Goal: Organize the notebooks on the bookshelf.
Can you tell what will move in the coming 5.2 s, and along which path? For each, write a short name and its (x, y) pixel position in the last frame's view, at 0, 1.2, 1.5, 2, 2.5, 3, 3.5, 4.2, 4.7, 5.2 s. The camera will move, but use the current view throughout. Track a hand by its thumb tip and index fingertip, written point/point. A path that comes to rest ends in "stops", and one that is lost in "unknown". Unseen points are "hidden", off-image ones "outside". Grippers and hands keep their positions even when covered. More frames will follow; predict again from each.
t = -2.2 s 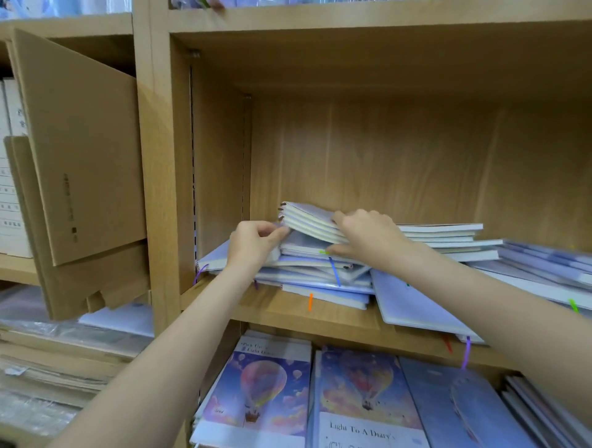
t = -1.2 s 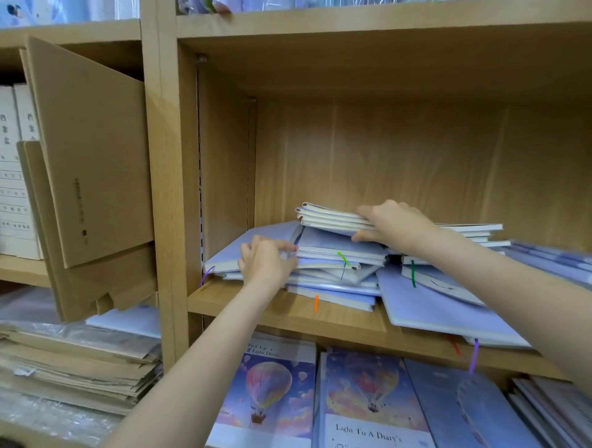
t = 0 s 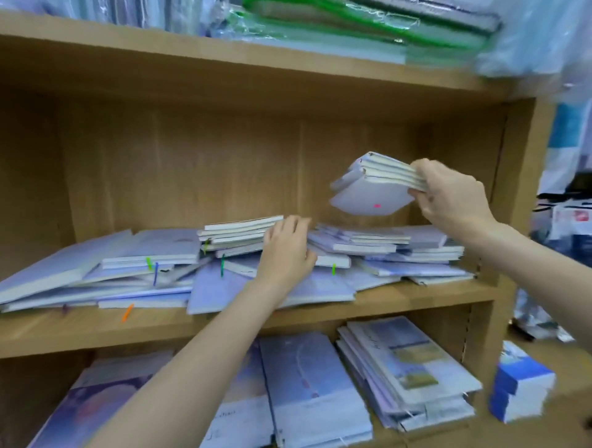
bundle of thin lavender notebooks: (376, 185) (442, 214) (453, 201) (464, 181) (422, 223) (432, 234) stops
thin notebook with yellow sticker: hidden hidden hidden hidden hidden hidden (413, 273) (431, 241) (445, 276) (472, 162)
left hand: (309, 248)/(306, 226) (413, 253)/(422, 232) (420, 230)/(423, 209) (412, 243)/(412, 224) (372, 263)/(386, 242) (407, 270)/(410, 242) (394, 250)/(410, 250) (397, 231)/(401, 234) (384, 271)/(400, 249) (368, 270)/(362, 258)
right hand: (414, 188)/(415, 169) (473, 221)/(474, 206) (481, 214)/(486, 198) (496, 192)/(500, 174) (460, 239)/(447, 223) (460, 267)/(462, 250) (426, 279)/(423, 275) (462, 233)/(464, 232) (493, 319)/(484, 298) (540, 146)/(528, 138)

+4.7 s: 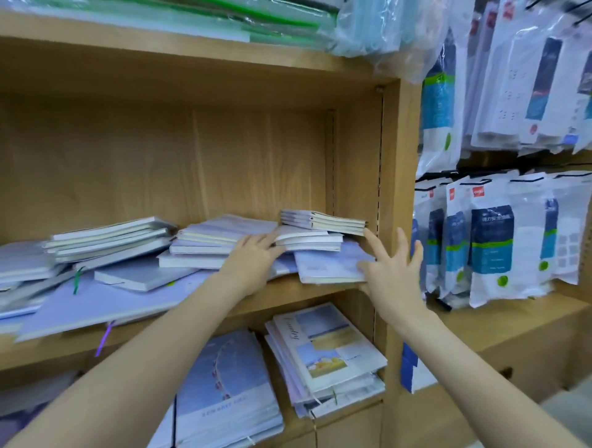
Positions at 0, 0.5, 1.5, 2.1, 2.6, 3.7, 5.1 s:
thin notebook with yellow sticker: (331, 262) (315, 145) (224, 227) hidden hidden hidden hidden
small bunch of thin lavender notebooks: (225, 230) (225, 230) (225, 230) (218, 232) (243, 234) (318, 212) (321, 214)
left hand: (271, 263)/(289, 239) (247, 265)/(251, 252) (164, 270)/(171, 245) (170, 270)/(181, 242) (168, 275)/(172, 249) (236, 261)/(238, 246) (290, 243)/(295, 219)
right hand: (373, 300)/(364, 281) (369, 125)/(362, 118) (225, 243)/(238, 225) (255, 244)/(242, 242) (274, 281)/(267, 257) (354, 231)/(351, 210) (340, 261)/(337, 259)

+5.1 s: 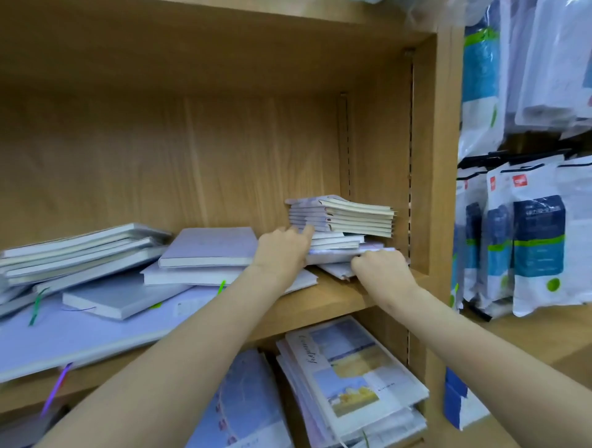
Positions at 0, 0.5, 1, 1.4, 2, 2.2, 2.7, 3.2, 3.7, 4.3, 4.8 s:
thin pale notebook with red sticker: (344, 270) (346, 234) (345, 224) (261, 162) (319, 46) (325, 171) (340, 203) stops
thick lavender notebook with yellow sticker: (370, 247) (370, 247) (370, 247) (370, 247) (370, 247) (370, 247) (370, 247) (366, 255) (354, 250) (342, 260) (314, 268)
large blue notebook with pink ribbon: hidden hidden hidden (329, 267) (329, 267) (329, 267) (329, 267) (343, 263) (341, 278) stops
left hand: (303, 248)/(308, 219) (287, 235)/(290, 219) (262, 265)/(274, 233) (255, 241)/(242, 193) (269, 199)/(280, 170) (293, 235)/(293, 205) (318, 265)/(327, 229) (301, 249)/(312, 230) (285, 261)/(310, 250) (303, 248)/(304, 250) (255, 281)/(259, 246)
right hand: (366, 269)/(361, 267) (367, 211)/(371, 209) (355, 192)/(365, 187) (300, 165)/(299, 163) (375, 77)/(356, 68) (359, 182)/(344, 176) (398, 248)/(390, 244) (382, 261)/(369, 245) (378, 252)/(380, 259) (383, 266)/(367, 258) (359, 260)/(364, 261)

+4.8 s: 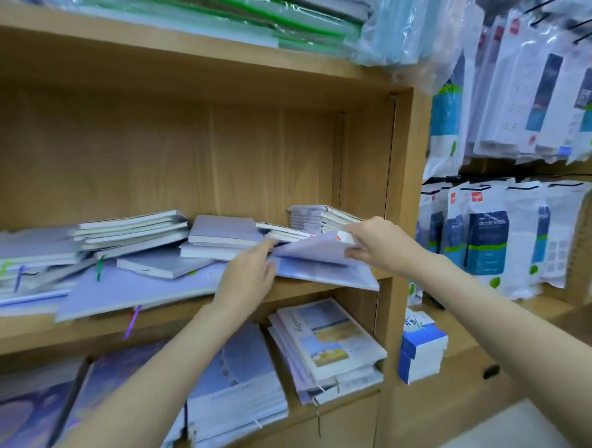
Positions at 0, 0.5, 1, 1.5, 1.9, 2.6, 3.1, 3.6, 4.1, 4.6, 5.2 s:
thick lavender notebook with yellow sticker: (316, 249) (327, 165) (310, 216) (276, 184) (251, 211) (227, 212) (227, 224) (234, 223) (240, 224) (235, 218) (227, 223)
thin lavender notebook: (282, 230) (282, 230) (282, 230) (247, 224) (223, 233) (165, 186) (175, 168) (318, 210) stops
grey notebook with pink sticker: hidden (297, 241) (297, 241) (297, 241) (297, 241) (297, 241) (297, 241) (297, 241) (297, 241) (279, 237) (283, 212)
large blue notebook with pink ribbon: (326, 272) (326, 274) (340, 273) (304, 267) stops
left hand: (269, 259)/(272, 234) (276, 281)/(287, 265) (280, 310)/(290, 294) (186, 201)/(207, 186) (160, 206)/(187, 205) (135, 168)/(137, 171) (192, 144)/(197, 143) (269, 234)/(270, 227) (240, 255)/(241, 216) (235, 214)/(216, 216) (225, 224)/(214, 225)
right hand: (343, 248)/(347, 249) (361, 159)/(366, 151) (341, 227)/(335, 215) (316, 196)/(306, 174) (280, 209)/(271, 198) (246, 206)/(243, 205) (231, 167)/(231, 164) (358, 226)/(359, 225) (300, 246)/(300, 238) (278, 244)/(293, 240) (300, 201)/(305, 221)

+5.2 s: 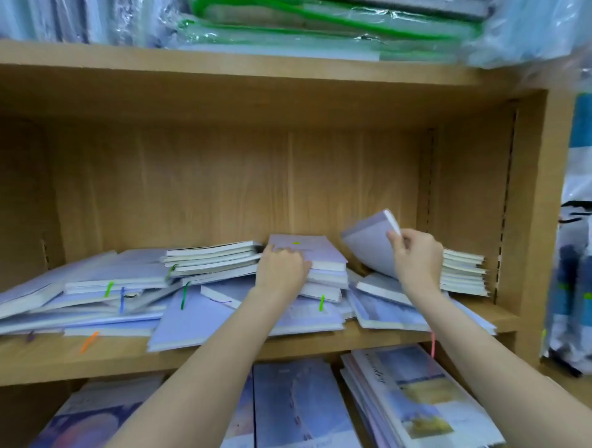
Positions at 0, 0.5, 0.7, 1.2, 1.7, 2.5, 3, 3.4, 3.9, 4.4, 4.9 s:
grey notebook with pink sticker: (374, 242) (165, 253) (183, 247) (118, 258) (97, 266) stops
thick notebook with purple ribbon: (46, 286) (46, 286) (46, 286) (46, 286) (46, 286) outside (93, 145) (200, 248) (193, 233) (191, 236) (153, 248)
left hand: (306, 253)/(294, 253) (72, 307)/(87, 284) (12, 351)/outside (13, 315)/(17, 295) outside outside (23, 305)/(30, 262) (53, 317)/(65, 271) (160, 265)/(166, 248) (176, 282)/(184, 249) (168, 267)/(170, 253)
right hand: (394, 230)/(401, 254) (159, 257)/(171, 258) (182, 268)/(159, 256) (118, 272)/(110, 266) (55, 298)/(71, 253) (25, 266)/(18, 259) (144, 156)/(132, 135) (229, 248)/(241, 241) (235, 225)/(240, 219) (244, 226)/(241, 216) (209, 256)/(217, 240)

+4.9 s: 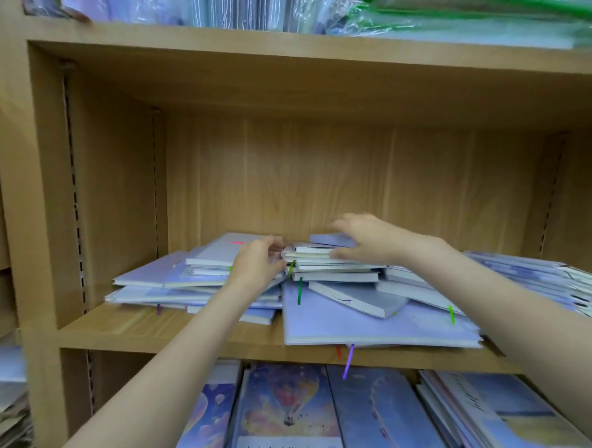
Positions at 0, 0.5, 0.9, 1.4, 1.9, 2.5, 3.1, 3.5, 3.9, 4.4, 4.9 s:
thick notebook with purple ribbon: (335, 240) (358, 245) stops
pale notebooks with green ribbon: (324, 259) (314, 255) (324, 252) (273, 228) (241, 256) (256, 253) stops
thin pale notebook with small cover drawing: (316, 248) (318, 242) (330, 242) (327, 247) (252, 242) (289, 132) outside outside stops
thick grey notebook: hidden (519, 312) (519, 312) (519, 312) (519, 312) (519, 312) (519, 312) (519, 312) (501, 303) (504, 228) (389, 244)
left hand: (282, 258)/(282, 244) (288, 270)/(299, 258) (302, 240)/(292, 236) (236, 206)/(232, 206) (208, 240)/(217, 240) (238, 205)/(226, 176) (535, 226)/(525, 196) (480, 289)/(487, 269) (439, 312)/(449, 280) (441, 312)/(452, 278) (310, 293)/(316, 265)
right hand: (331, 252)/(332, 236) (328, 240)/(326, 229) (338, 242)/(337, 237) (335, 240)/(337, 245) (269, 263)/(285, 267) (353, 107)/(345, 107) outside (567, 305)/(564, 296) (546, 313)/(528, 306) (548, 224)/(539, 220) (437, 250)/(409, 232)

